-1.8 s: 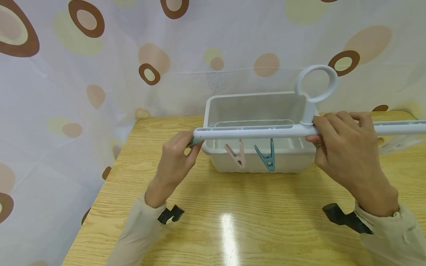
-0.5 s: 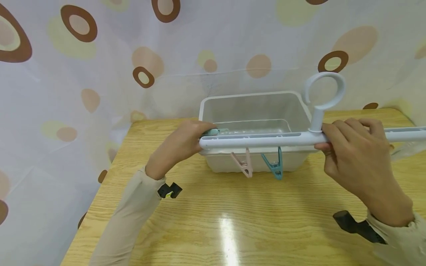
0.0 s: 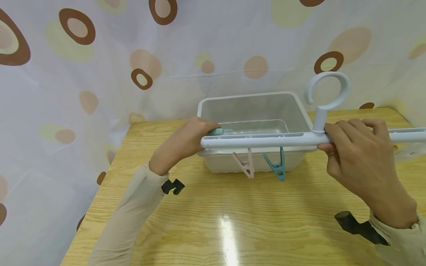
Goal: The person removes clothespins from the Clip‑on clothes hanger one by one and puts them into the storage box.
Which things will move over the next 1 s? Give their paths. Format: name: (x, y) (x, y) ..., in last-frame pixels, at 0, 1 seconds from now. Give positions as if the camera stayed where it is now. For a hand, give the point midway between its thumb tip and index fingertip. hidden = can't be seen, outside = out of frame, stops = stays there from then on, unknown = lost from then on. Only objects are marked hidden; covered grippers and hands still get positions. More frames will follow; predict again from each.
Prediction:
light turquoise clothespin: (219, 132) (223, 119)
left hand: (224, 138) (229, 126)

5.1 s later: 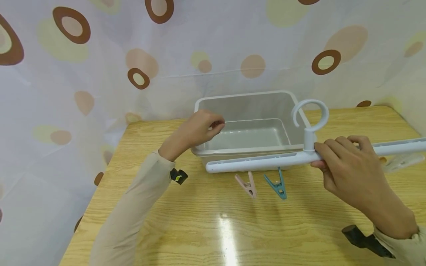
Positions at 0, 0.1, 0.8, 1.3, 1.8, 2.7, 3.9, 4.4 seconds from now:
pale blue clip hanger: (308, 157) (307, 156) (306, 153) (306, 148) (306, 144) (301, 139) (294, 138) (294, 139)
pale pink clothespin: (249, 186) (248, 186) (245, 183) (244, 179) (241, 174) (236, 167) (234, 166) (225, 164)
left hand: (228, 128) (226, 129) (218, 134) (210, 137) (211, 145) (224, 167) (245, 172) (240, 166)
right hand: (316, 152) (315, 152) (314, 149) (314, 143) (314, 140) (309, 135) (301, 134) (302, 136)

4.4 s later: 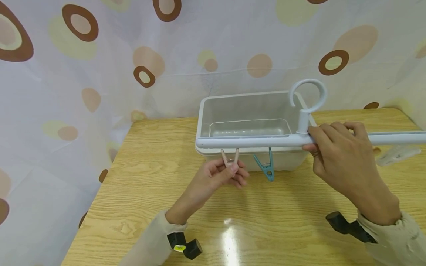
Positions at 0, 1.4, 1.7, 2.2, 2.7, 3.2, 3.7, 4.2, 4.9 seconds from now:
pale pink clothespin: (231, 163) (221, 157) (223, 159) (227, 163) (222, 161) (215, 155) (210, 150) (207, 146) (202, 136)
left hand: (246, 166) (226, 159) (228, 160) (228, 163) (226, 162) (220, 157) (216, 153) (215, 147) (208, 141)

